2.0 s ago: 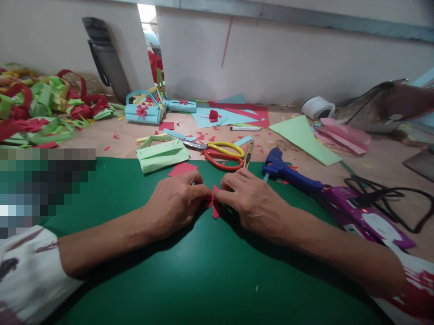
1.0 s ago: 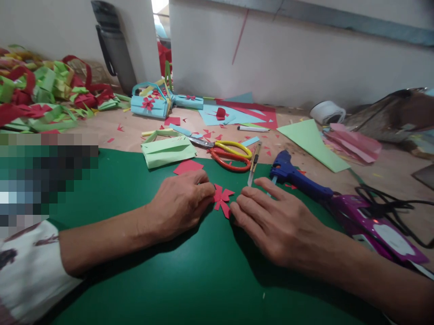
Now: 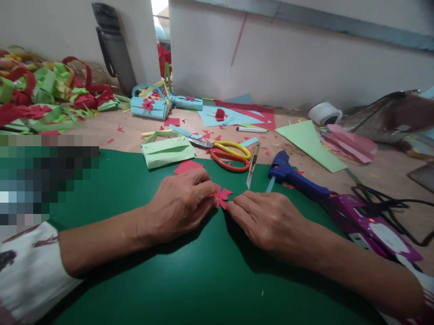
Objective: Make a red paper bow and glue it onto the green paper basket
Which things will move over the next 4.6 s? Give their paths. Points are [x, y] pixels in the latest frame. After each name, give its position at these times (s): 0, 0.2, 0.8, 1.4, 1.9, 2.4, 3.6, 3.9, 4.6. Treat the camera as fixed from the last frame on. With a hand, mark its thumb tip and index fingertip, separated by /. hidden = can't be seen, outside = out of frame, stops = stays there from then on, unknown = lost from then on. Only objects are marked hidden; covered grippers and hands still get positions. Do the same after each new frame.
left hand: [216, 200]/[212, 200] [221, 207]/[216, 209] [221, 208]/[220, 220] [218, 217]/[217, 224] [220, 215]/[222, 212] [223, 216]/[220, 215] [224, 222]/[221, 219] [225, 224]/[226, 215] [226, 222]/[227, 215]
right hand: [237, 212]/[234, 217] [236, 208]/[233, 217] [228, 207]/[225, 212] [228, 199]/[231, 210] [235, 203]/[234, 215] [235, 196]/[235, 207] [233, 199]/[237, 213] [232, 199]/[235, 212] [234, 195]/[232, 202]

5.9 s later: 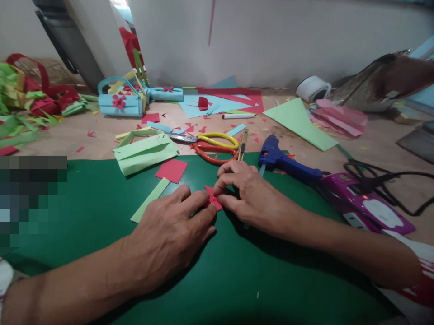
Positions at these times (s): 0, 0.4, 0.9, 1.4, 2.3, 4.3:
blue hot glue gun: [280, 159] [280, 159] [280, 159] [280, 159] [280, 159] [378, 100]
left hand: [214, 221]/[216, 212] [214, 222]/[217, 211] [213, 222]/[216, 213] [213, 222]/[217, 214] [212, 221]/[215, 212] [220, 238]/[212, 211]
right hand: [221, 195]/[217, 202] [221, 194]/[220, 201] [223, 194]/[215, 203] [226, 195]/[219, 202] [243, 205]/[215, 202] [310, 137]/[299, 134]

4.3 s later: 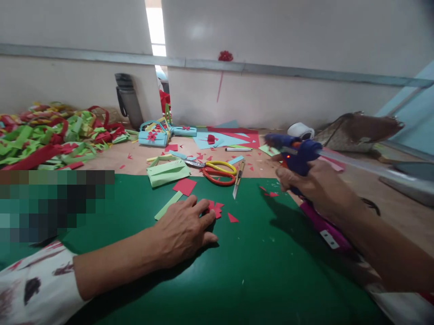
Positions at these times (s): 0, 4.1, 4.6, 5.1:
blue hot glue gun: [298, 152] [259, 215] hidden hidden
right hand: [273, 168]/[272, 166] [250, 239]/[255, 244] unknown

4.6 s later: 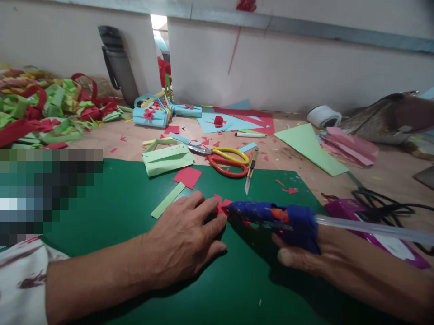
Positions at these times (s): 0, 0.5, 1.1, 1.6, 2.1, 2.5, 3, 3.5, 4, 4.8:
blue hot glue gun: hidden hidden [287, 223] [307, 207] [330, 187] [279, 183] [299, 196] stops
left hand: [227, 245]/[224, 223] [226, 246]/[224, 224] [227, 245]/[223, 224] [226, 245]/[224, 224] [225, 244]/[223, 227] [225, 242]/[225, 224] [223, 240]/[224, 224] [215, 222]/[218, 220] [217, 223]/[216, 221] [221, 242]/[220, 222]

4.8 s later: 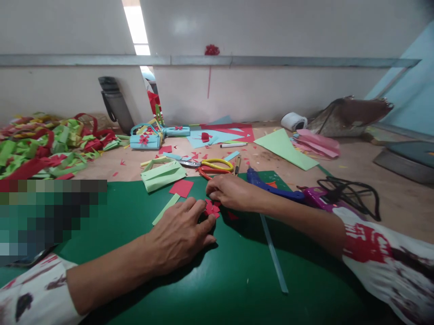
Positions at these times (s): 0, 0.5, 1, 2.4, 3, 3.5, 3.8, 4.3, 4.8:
red paper bow: [213, 209] [212, 208] [211, 185] [213, 200] [214, 207] [212, 208] stops
left hand: [214, 238]/[212, 222] [212, 233]/[213, 217] [212, 194]/[209, 190] [217, 197]/[211, 204] [216, 204]/[215, 210] [215, 201]/[216, 210] [214, 200]/[215, 210] stops
right hand: [214, 195]/[210, 200] [214, 202]/[215, 202] [213, 175]/[219, 179] [214, 192]/[216, 195] [216, 196]/[215, 199] [217, 195]/[216, 203] [217, 195]/[212, 203] [218, 197]/[212, 202] [220, 198]/[212, 203]

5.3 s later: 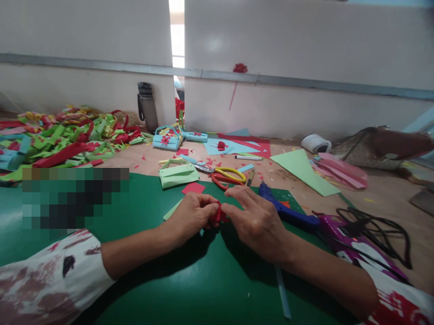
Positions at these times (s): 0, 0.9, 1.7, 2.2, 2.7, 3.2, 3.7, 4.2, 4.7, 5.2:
left hand: [222, 206]/[220, 214] [222, 210]/[221, 218] [221, 211]/[221, 219] [221, 207]/[220, 213] [224, 210]/[220, 211] [230, 217]/[224, 218] [230, 221]/[227, 221] [230, 209]/[221, 209] [227, 202]/[223, 208] [228, 211]/[221, 212]
right hand: [231, 206]/[223, 212] [228, 209]/[226, 215] [227, 216]/[220, 211] [228, 218]/[220, 209] [227, 202]/[222, 202] [228, 214]/[228, 218] [229, 215]/[230, 220] [224, 208]/[225, 209] [228, 210]/[229, 212] [227, 211]/[227, 214]

